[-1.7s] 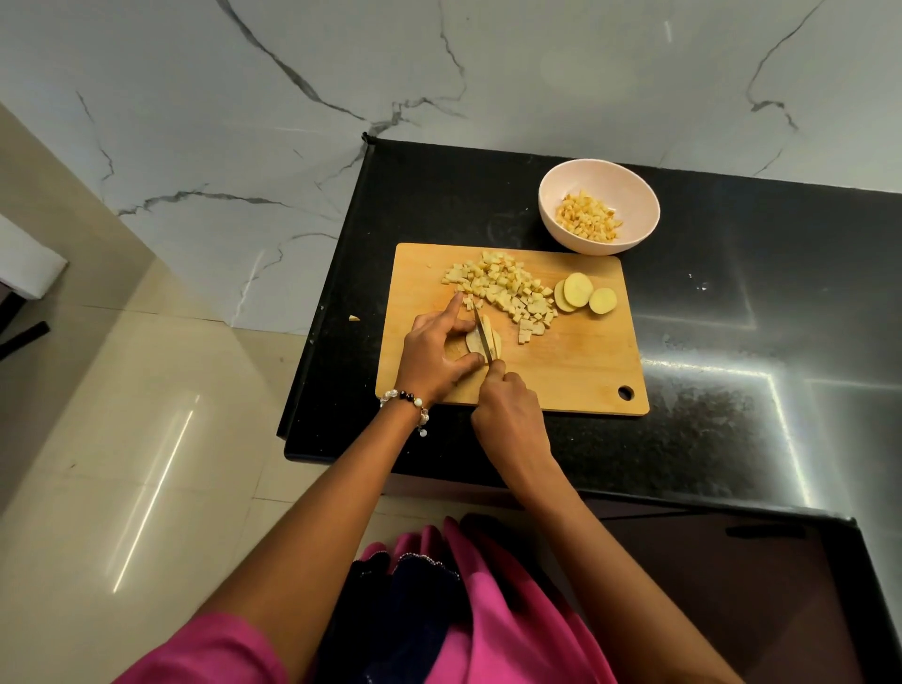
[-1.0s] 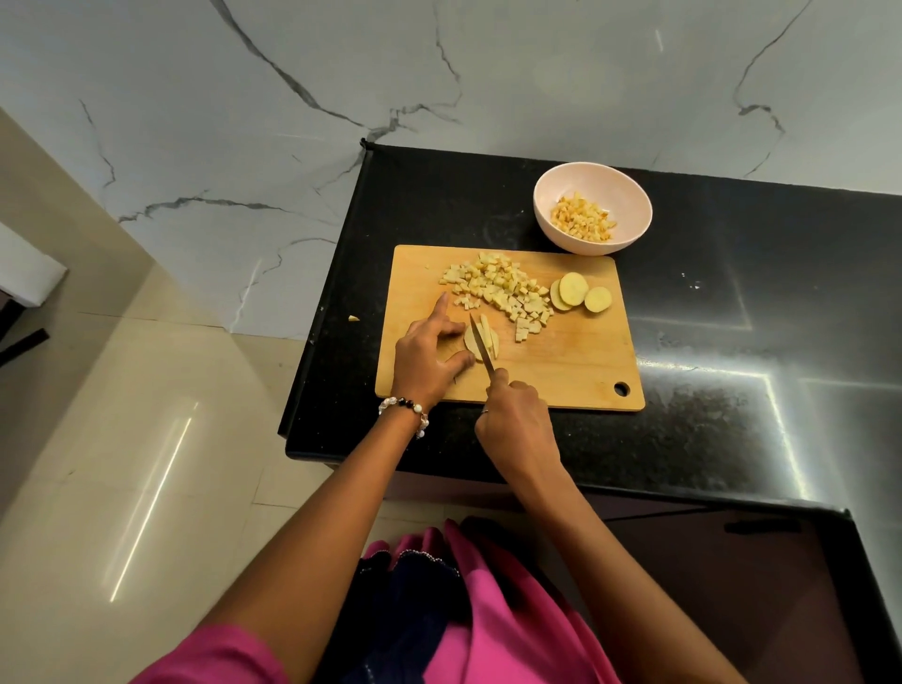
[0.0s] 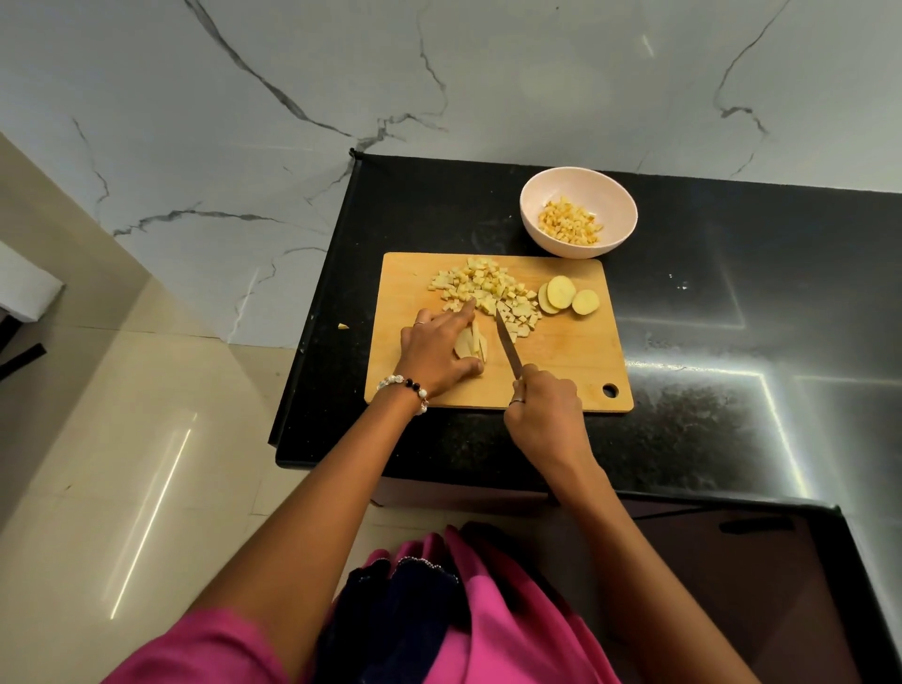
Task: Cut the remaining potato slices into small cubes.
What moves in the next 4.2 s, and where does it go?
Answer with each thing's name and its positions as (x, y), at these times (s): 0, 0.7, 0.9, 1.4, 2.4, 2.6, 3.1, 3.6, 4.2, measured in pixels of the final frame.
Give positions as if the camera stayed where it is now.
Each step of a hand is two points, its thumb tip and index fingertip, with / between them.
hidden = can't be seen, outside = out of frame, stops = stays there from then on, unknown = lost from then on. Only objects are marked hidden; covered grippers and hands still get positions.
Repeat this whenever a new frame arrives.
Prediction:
yellow-handled knife: (512, 354) (513, 350) (519, 346) (509, 356) (486, 352) (481, 346) (494, 344) (474, 344) (485, 349)
left hand: (485, 360)/(471, 293) (497, 367)/(479, 298) (496, 344)/(450, 317) (472, 358)/(471, 314) (474, 348)/(461, 321) (474, 342)/(461, 327) (469, 348)/(460, 329) (463, 347)/(456, 334) (455, 345)/(451, 328)
right hand: (525, 387)/(520, 386) (525, 377)/(519, 384) (530, 372)/(523, 381) (521, 377)/(520, 369) (501, 393)/(504, 355) (499, 390)/(500, 350) (512, 387)/(514, 345) (495, 387)/(494, 348) (503, 392)/(504, 350)

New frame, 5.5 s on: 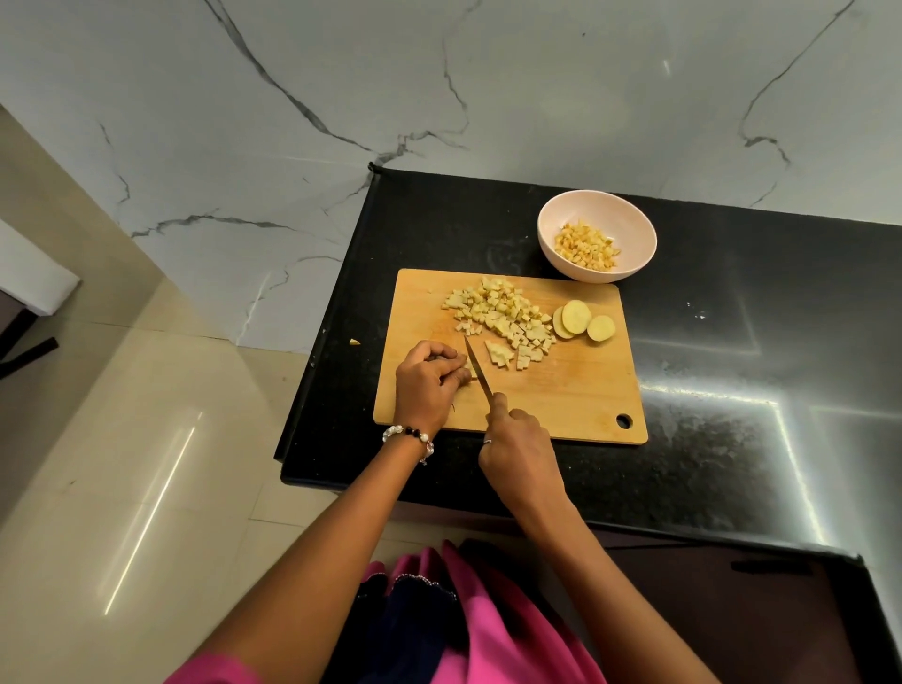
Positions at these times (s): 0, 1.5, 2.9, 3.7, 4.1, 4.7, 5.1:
yellow-handled knife: (482, 378) (474, 387) (532, 345) (618, 312) (618, 317) (579, 332) (503, 380)
round potato slice: (575, 316) (575, 316) (575, 316) (584, 316) (585, 307) (513, 329) (470, 367)
left hand: (464, 371)/(459, 357) (463, 372)/(455, 360) (458, 351)/(473, 315) (581, 333)/(586, 284) (588, 319)/(583, 272) (534, 337)/(501, 299) (489, 382)/(461, 334)
right hand: (499, 424)/(499, 381) (494, 438)/(493, 390) (557, 374)/(543, 348) (623, 339)/(621, 330) (624, 343)/(619, 338) (588, 363)/(578, 375) (512, 411)/(513, 404)

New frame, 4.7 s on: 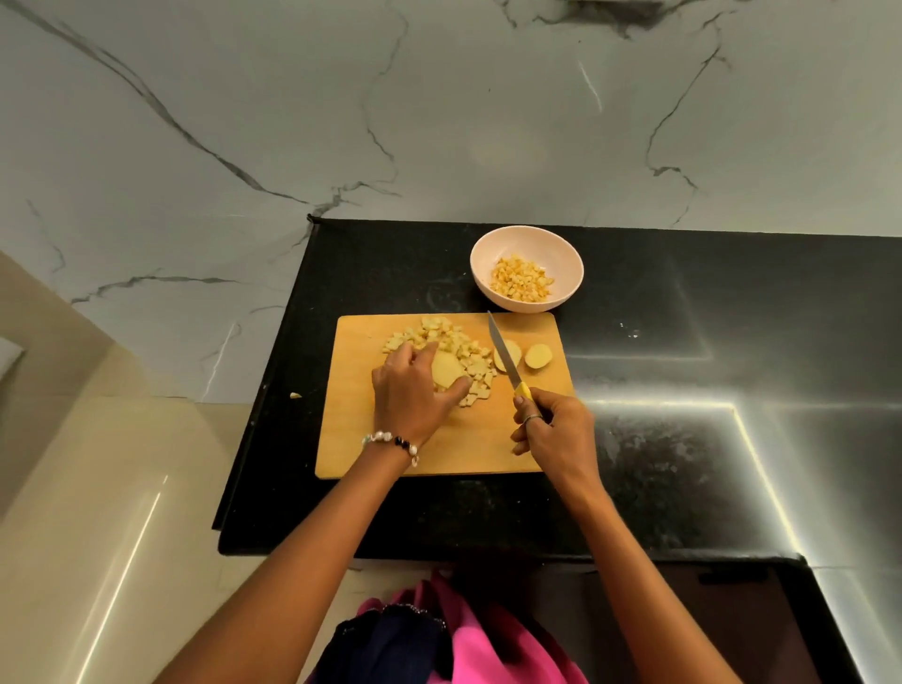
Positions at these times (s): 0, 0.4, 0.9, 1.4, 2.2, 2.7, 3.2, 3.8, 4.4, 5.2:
yellow-handled knife: (510, 367) (441, 422) (433, 423) (435, 441) (424, 434) (416, 419) (413, 423) (410, 422) (417, 448) (441, 410)
round potato slice: (445, 369) (407, 412) (408, 411) (405, 412) (405, 410) (406, 412) (406, 412) (405, 414) (407, 413) (411, 404)
left hand: (468, 375)/(435, 340) (429, 424)/(399, 379) (420, 424)/(402, 374) (419, 422)/(399, 376) (417, 420)/(398, 375) (409, 425)/(387, 368) (411, 421)/(385, 367) (404, 419)/(378, 367) (405, 418)/(375, 369) (419, 411)/(398, 384)
right hand: (521, 396)/(513, 408) (450, 453)/(454, 445) (445, 490)/(456, 452) (455, 540)/(457, 483) (452, 521)/(450, 474) (432, 485)/(438, 442) (443, 498)/(443, 455) (423, 459)/(428, 416) (440, 534)/(441, 477) (454, 442)/(456, 416)

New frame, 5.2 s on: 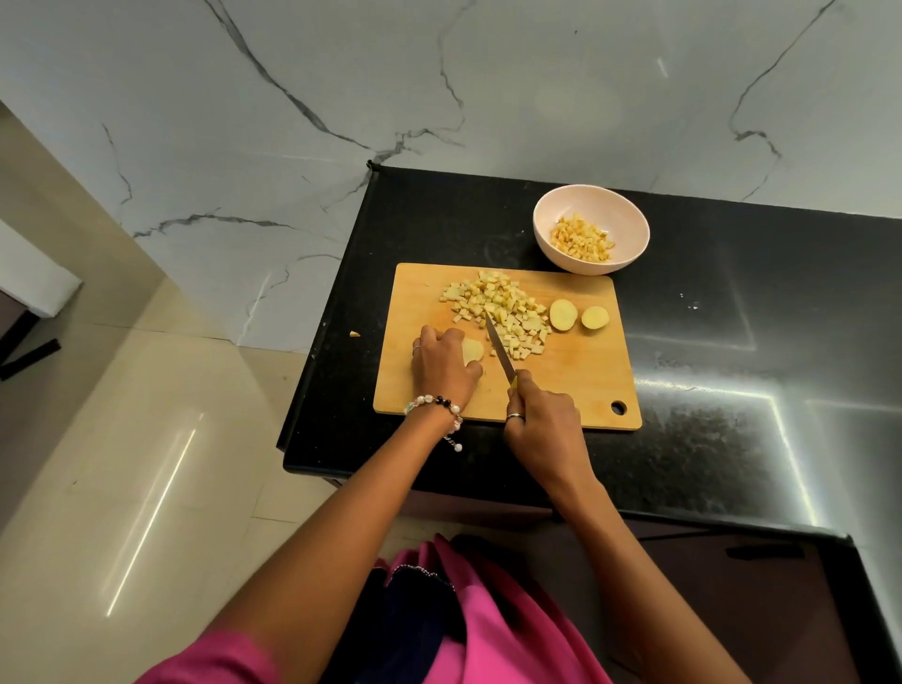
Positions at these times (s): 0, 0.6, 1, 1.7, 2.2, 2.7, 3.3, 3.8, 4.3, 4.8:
yellow-handled knife: (503, 355) (481, 359) (484, 376) (473, 360) (473, 363) (473, 352) (467, 359) (477, 355) (456, 351) (476, 356)
round potato slice: (471, 350) (460, 351) (458, 349) (451, 351) stops
left hand: (476, 358)/(457, 330) (468, 363)/(455, 324) (470, 359)/(454, 326) (467, 359)/(452, 330) (464, 357)/(451, 330) (458, 362)/(441, 315) (461, 358)/(423, 301) (452, 361)/(416, 304) (450, 357)/(429, 308) (452, 360)/(432, 313)
right hand: (514, 387)/(516, 363) (497, 398)/(499, 357) (506, 464)/(504, 414) (488, 398)/(491, 357) (495, 415)/(493, 369) (486, 389)/(488, 353) (490, 429)/(489, 387) (494, 398)/(496, 365) (481, 410)/(479, 385) (491, 400)/(492, 359)

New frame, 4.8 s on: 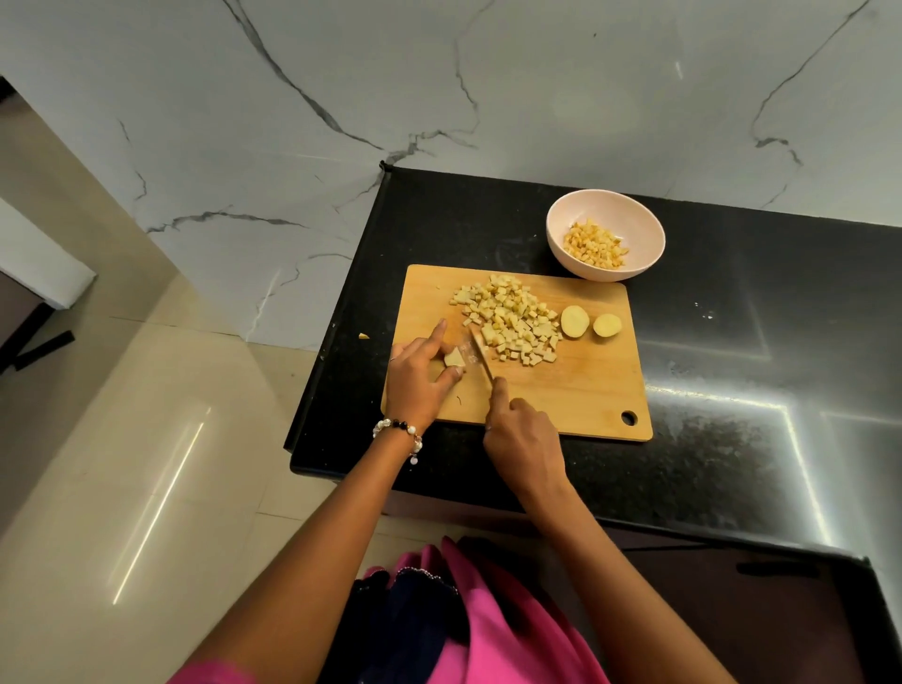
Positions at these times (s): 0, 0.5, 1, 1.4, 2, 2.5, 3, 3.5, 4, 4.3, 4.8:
yellow-handled knife: (485, 362) (467, 372) (470, 385) (472, 367) (486, 350) (501, 336) (566, 327) (627, 325) (589, 326) (555, 341) (508, 373)
round potato slice: (574, 322) (574, 322) (574, 322) (574, 322) (574, 322) (574, 322) (574, 322) (580, 322) (539, 336) (493, 380) (475, 378)
left hand: (460, 365)/(441, 317) (454, 365)/(442, 346) (450, 361)/(441, 347) (431, 351)/(431, 335) (419, 349)/(424, 321) (435, 361)/(449, 310) (494, 330)/(503, 306) (583, 335)/(590, 285) (563, 346)/(536, 328) (499, 354)/(485, 378) (488, 385)/(463, 355)
right hand: (499, 407)/(501, 365) (480, 408)/(483, 372) (500, 466)/(495, 417) (487, 420)/(492, 387) (514, 384)/(507, 343) (545, 380)/(524, 345) (590, 369)/(587, 337) (636, 352)/(640, 340) (603, 358)/(591, 368) (568, 373)/(560, 376) (526, 410)/(521, 394)

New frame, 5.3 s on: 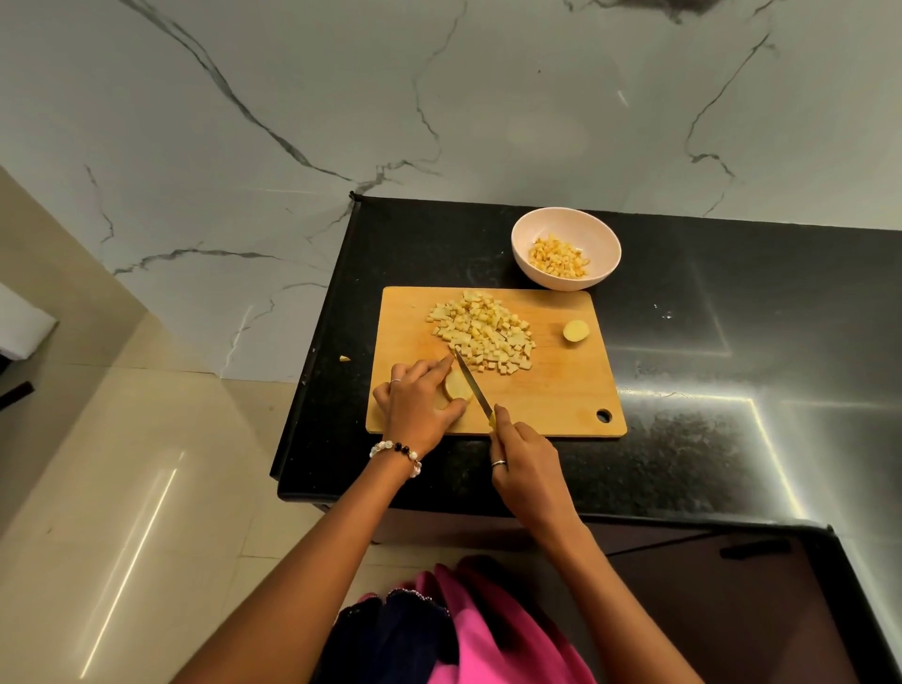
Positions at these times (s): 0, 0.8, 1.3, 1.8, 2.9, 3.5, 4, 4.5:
yellow-handled knife: (478, 392) (480, 404) (468, 386) (472, 397) (465, 399) (464, 413) (500, 383) (474, 386)
left hand: (465, 395)/(449, 352) (465, 395)/(444, 342) (464, 393)/(443, 342) (462, 395)/(439, 342) (453, 394)/(425, 342) (453, 389)/(420, 345) (487, 386)/(433, 369) (445, 388)/(442, 358)
right hand: (492, 443)/(499, 413) (499, 485)/(501, 435) (486, 439)/(488, 395) (485, 463)/(491, 428) (479, 463)/(482, 429) (488, 501)/(487, 449) (516, 423)/(518, 393) (491, 425)/(494, 390)

